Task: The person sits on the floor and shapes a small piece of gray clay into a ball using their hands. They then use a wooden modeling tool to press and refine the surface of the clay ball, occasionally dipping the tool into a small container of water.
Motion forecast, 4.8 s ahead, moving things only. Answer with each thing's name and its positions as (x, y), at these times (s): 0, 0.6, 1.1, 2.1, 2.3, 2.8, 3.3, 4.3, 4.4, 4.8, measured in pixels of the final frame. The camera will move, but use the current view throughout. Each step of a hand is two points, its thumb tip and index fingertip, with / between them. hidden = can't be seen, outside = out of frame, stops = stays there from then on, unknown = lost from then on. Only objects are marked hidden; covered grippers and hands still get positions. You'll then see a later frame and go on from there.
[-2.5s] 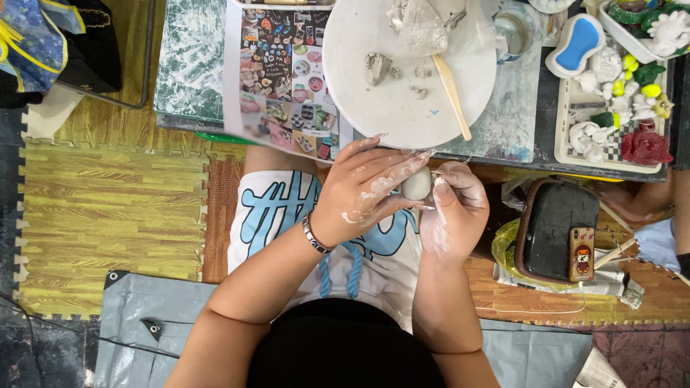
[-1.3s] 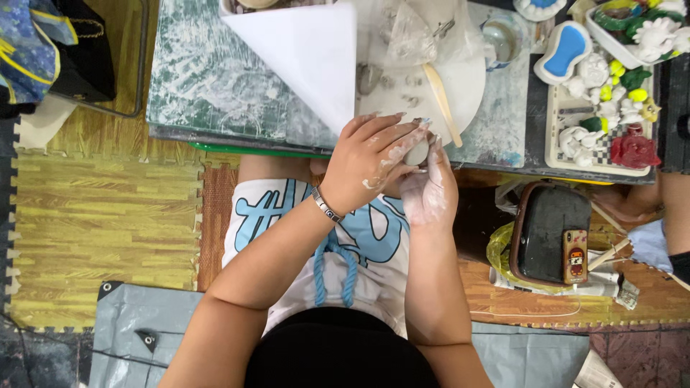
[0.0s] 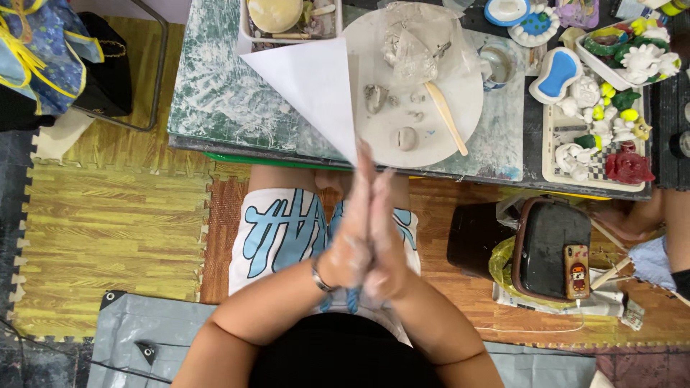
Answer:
small gray clay strip: hidden hidden hidden (336, 211) (339, 214) (346, 225) (380, 228) (386, 223) (386, 225) (384, 216)
left hand: (354, 233)/(357, 147) (304, 223)/(310, 138) (355, 238)/(356, 155) (291, 163)/(365, 140) (292, 164)/(371, 143) (312, 176)/(379, 155) (379, 226)/(387, 229) (382, 219)/(394, 222) (379, 216)/(392, 220) (378, 210)/(386, 212)
right hand: (385, 280)/(384, 193) (346, 303)/(343, 214) (378, 268)/(388, 172) (376, 248)/(378, 168) (371, 225)/(374, 172) (348, 229)/(344, 212) (379, 239)/(383, 216) (385, 232)/(395, 205) (388, 236)/(398, 191) (385, 219)/(389, 205)

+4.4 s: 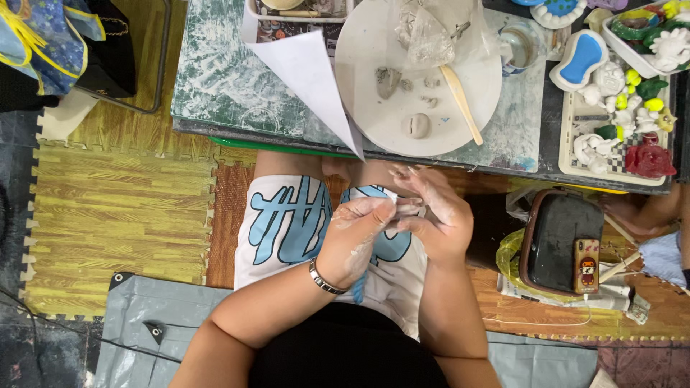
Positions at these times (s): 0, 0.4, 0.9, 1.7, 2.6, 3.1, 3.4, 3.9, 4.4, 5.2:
small gray clay strip: (395, 216) (393, 205) hidden hidden hidden hidden hidden (393, 161) (382, 203) (374, 191)
left hand: (387, 206)/(401, 210) (386, 199)/(395, 201) (303, 183)/(329, 176) (298, 176)/(316, 177) (310, 190)/(329, 193) (309, 195)/(326, 198) (306, 191)/(325, 190) (359, 181)/(355, 144) (371, 209)/(370, 203) (365, 186)/(373, 184)
right hand: (396, 228)/(408, 181) (393, 210)/(398, 195) (490, 70)/(497, 52) outside outside outside outside (407, 170)/(411, 160) (394, 214)/(401, 202) (395, 198)/(411, 164)

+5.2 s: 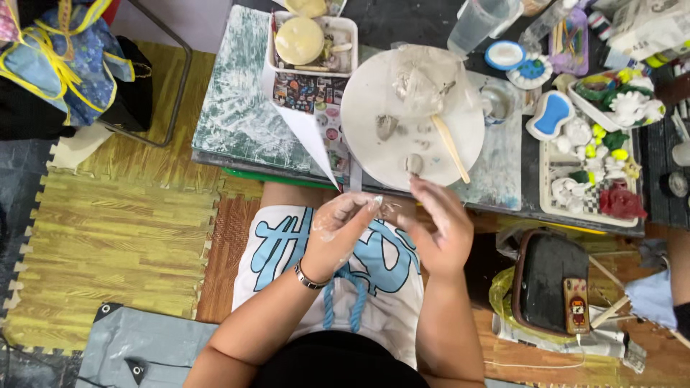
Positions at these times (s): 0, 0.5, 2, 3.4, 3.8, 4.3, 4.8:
small gray clay strip: (384, 210) (398, 226) (390, 221) (396, 223) stops
left hand: (376, 206)/(382, 204) (390, 229)/(396, 226) (382, 229)/(386, 227) (388, 227)/(393, 221) stops
right hand: (402, 217)/(417, 186) (385, 249)/(394, 209) (389, 231)/(392, 218) (396, 230)/(392, 216) (405, 218)/(394, 214) stops

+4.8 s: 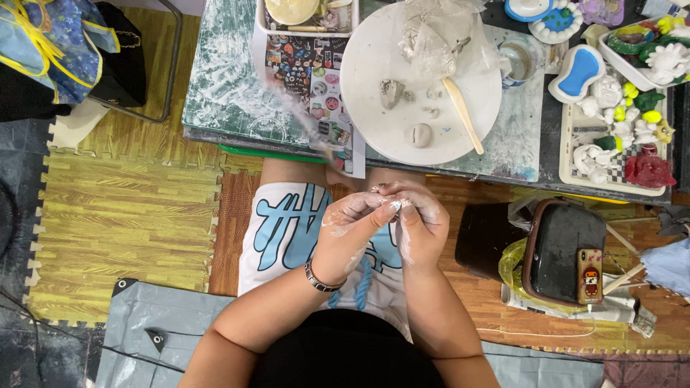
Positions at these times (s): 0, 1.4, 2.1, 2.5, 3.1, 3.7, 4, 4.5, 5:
small gray clay strip: (397, 208) hidden hidden hidden hidden hidden (353, 218) (350, 227) (389, 224)
left hand: (388, 211)/(392, 207) (343, 224)/(359, 145) (395, 224)/(402, 168) (334, 214)/(350, 141) (332, 185)/(346, 126) (325, 185)/(362, 140) (315, 165)/(396, 148) (310, 176)/(387, 150) (378, 230)/(389, 229)
right hand: (406, 206)/(396, 198) (370, 261)/(376, 193) (427, 222)/(437, 146) (373, 256)/(378, 179) (355, 279)/(370, 200) (352, 283)/(389, 207) (393, 228)/(416, 163) (355, 239)/(351, 221) (382, 242)/(398, 220)

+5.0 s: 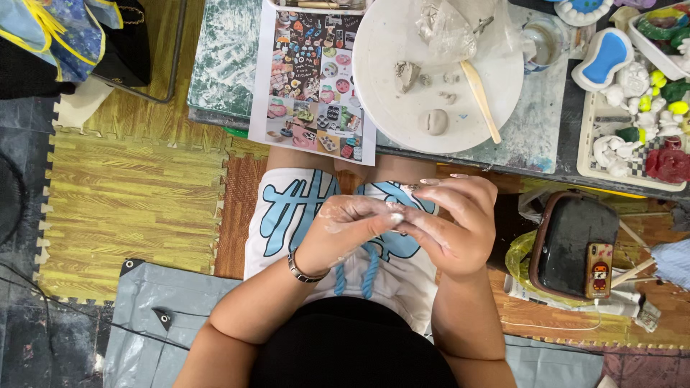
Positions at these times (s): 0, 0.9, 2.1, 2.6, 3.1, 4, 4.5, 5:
small gray clay strip: (398, 213) (399, 206) (397, 204) (395, 205) (393, 206) (389, 202) stops
left hand: (386, 219)/(398, 218) (396, 215)/(386, 202) (395, 209)/(397, 193) (388, 212)/(399, 194) (382, 209)/(395, 193) (380, 207)/(374, 197) (378, 202)/(375, 197) (376, 203)/(377, 198)
right hand: (391, 233)/(408, 210) (407, 209)/(406, 202) (405, 206)/(407, 203) (409, 204)/(405, 198) (407, 204)/(400, 201) (399, 209)/(402, 201) stops

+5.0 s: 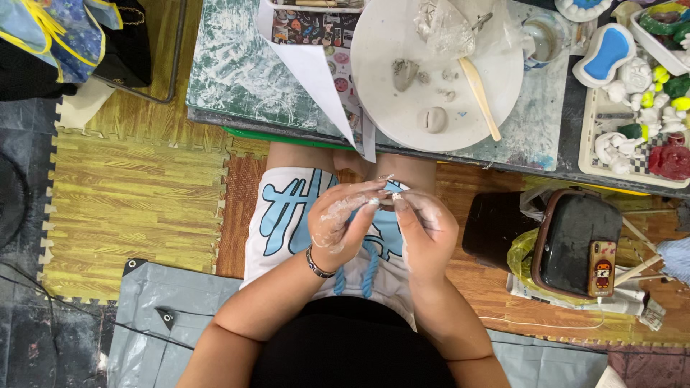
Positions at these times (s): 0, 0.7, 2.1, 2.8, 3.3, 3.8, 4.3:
left hand: (375, 201)/(376, 195) (384, 206)/(380, 195) (376, 204)/(372, 199) (364, 205)/(366, 194) (379, 204)/(380, 201) (379, 203)/(371, 200) (392, 219)/(385, 202)
right hand: (399, 205)/(399, 198) (393, 207)/(396, 200) (388, 211)/(390, 202) (387, 210)/(395, 202) (384, 219)/(395, 205) (392, 211)/(399, 208) (391, 208)/(389, 209)

